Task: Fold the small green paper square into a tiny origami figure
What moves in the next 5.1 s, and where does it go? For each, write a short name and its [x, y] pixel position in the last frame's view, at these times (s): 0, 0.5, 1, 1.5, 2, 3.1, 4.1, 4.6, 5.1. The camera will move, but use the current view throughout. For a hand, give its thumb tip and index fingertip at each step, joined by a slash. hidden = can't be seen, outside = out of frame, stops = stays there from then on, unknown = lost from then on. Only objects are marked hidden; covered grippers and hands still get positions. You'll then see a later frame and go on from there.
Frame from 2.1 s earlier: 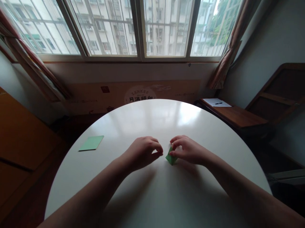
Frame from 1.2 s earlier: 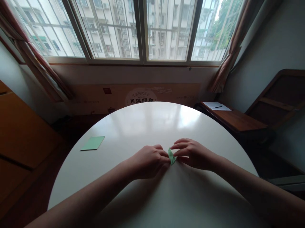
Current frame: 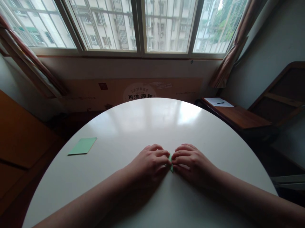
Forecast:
small folded green origami paper: [171, 163] [171, 162] [171, 162] [172, 165] [172, 166] [172, 167] [169, 169] stops
left hand: [166, 169]/[172, 168] [166, 172]/[172, 167] [167, 178]/[172, 175] [166, 178]/[169, 183] [165, 180]/[171, 181] [164, 182]/[172, 182] [164, 174]/[169, 172] [164, 173]/[169, 171] [164, 177]/[169, 173]
right hand: [174, 166]/[172, 169] [175, 165]/[172, 168] [176, 161]/[170, 157] [178, 159]/[171, 160] [179, 163]/[173, 165] [181, 157]/[173, 155] [175, 173]/[169, 166] [174, 173]/[168, 168] [177, 172]/[174, 172]

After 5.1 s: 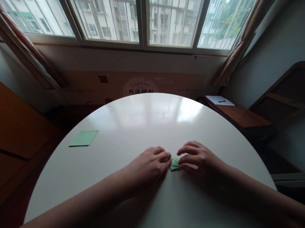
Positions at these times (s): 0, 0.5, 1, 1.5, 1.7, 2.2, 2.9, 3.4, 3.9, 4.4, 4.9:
small folded green origami paper: [174, 163] [171, 160] [175, 165] [175, 167] [174, 165] [176, 159] [177, 159] [178, 159] [177, 158] [180, 157] [184, 154]
left hand: [168, 170]/[173, 166] [168, 168]/[175, 169] [166, 169]/[175, 172] [167, 170]/[174, 174] [167, 170]/[175, 172] [160, 162]/[175, 163] [140, 133]/[146, 126] [142, 137]/[149, 130] [143, 137]/[150, 132] [151, 134]/[149, 127] [151, 135]/[150, 128]
right hand: [181, 166]/[178, 165] [178, 170]/[172, 169] [184, 171]/[178, 173] [189, 168]/[182, 170] [186, 173]/[177, 172] [180, 164]/[176, 154] [181, 167]/[178, 158] [182, 163]/[179, 152] [183, 163]/[178, 157] [184, 162]/[180, 156] [185, 152]/[180, 140]

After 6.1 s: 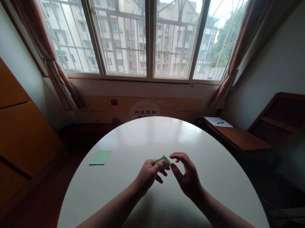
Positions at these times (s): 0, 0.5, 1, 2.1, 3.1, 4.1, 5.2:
left hand: [167, 161]/[169, 169] [170, 165]/[171, 175] [170, 167]/[171, 176] [168, 163]/[169, 171] [165, 163]/[167, 170] [166, 165]/[167, 170] [168, 164]/[169, 166]
right hand: [171, 164]/[169, 159] [168, 164]/[167, 163] [168, 166]/[169, 166] [168, 163]/[168, 163] [166, 168]/[165, 166] [168, 164]/[166, 164] [167, 165]/[168, 167]

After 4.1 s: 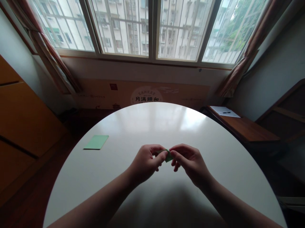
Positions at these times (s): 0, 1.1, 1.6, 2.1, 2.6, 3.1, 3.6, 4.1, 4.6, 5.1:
small folded green origami paper: [168, 156] [167, 151] [167, 152] [169, 149] [167, 148] [171, 164] [175, 181] [175, 175] stops
left hand: [168, 154]/[170, 159] [172, 153]/[172, 154] [172, 154]/[170, 157] [173, 156]/[172, 156] [171, 156]/[168, 159] [164, 157]/[164, 159] [169, 189]/[174, 199] [169, 189]/[178, 191] [169, 196]/[174, 190] [168, 195]/[175, 195]
right hand: [171, 152]/[169, 152] [170, 153]/[170, 156] [170, 155]/[170, 156] [173, 151]/[172, 153] [172, 152]/[172, 146] [175, 167]/[174, 168] [179, 183]/[176, 183] [180, 176]/[177, 178] stops

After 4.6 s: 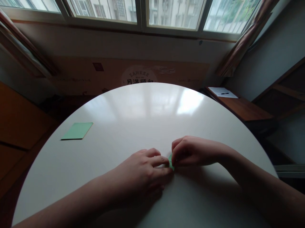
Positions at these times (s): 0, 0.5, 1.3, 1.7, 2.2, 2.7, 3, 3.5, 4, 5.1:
left hand: [163, 187]/[170, 180] [162, 188]/[171, 187] [164, 187]/[175, 180] [164, 188]/[173, 182] [162, 176]/[173, 177] [163, 178]/[173, 183] [163, 180]/[172, 184] [164, 178]/[174, 178] [164, 178]/[175, 177] [163, 181]/[177, 177]
right hand: [178, 166]/[174, 169] [177, 165]/[173, 168] [177, 163]/[176, 167] [177, 164]/[176, 167] [176, 164]/[176, 167] [177, 164]/[177, 167] [176, 163]/[178, 166] [177, 163]/[179, 166] [176, 162]/[179, 165] [177, 161]/[176, 166]

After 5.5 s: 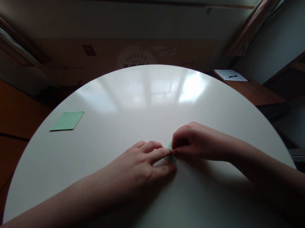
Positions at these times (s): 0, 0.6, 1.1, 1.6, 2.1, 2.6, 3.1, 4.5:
right hand: [177, 151]/[175, 155] [186, 151]/[179, 157] [181, 158]/[176, 164] [183, 157]/[178, 164] [182, 157]/[178, 163] [183, 156]/[179, 163] [182, 157]/[179, 163] [178, 147]/[163, 121]

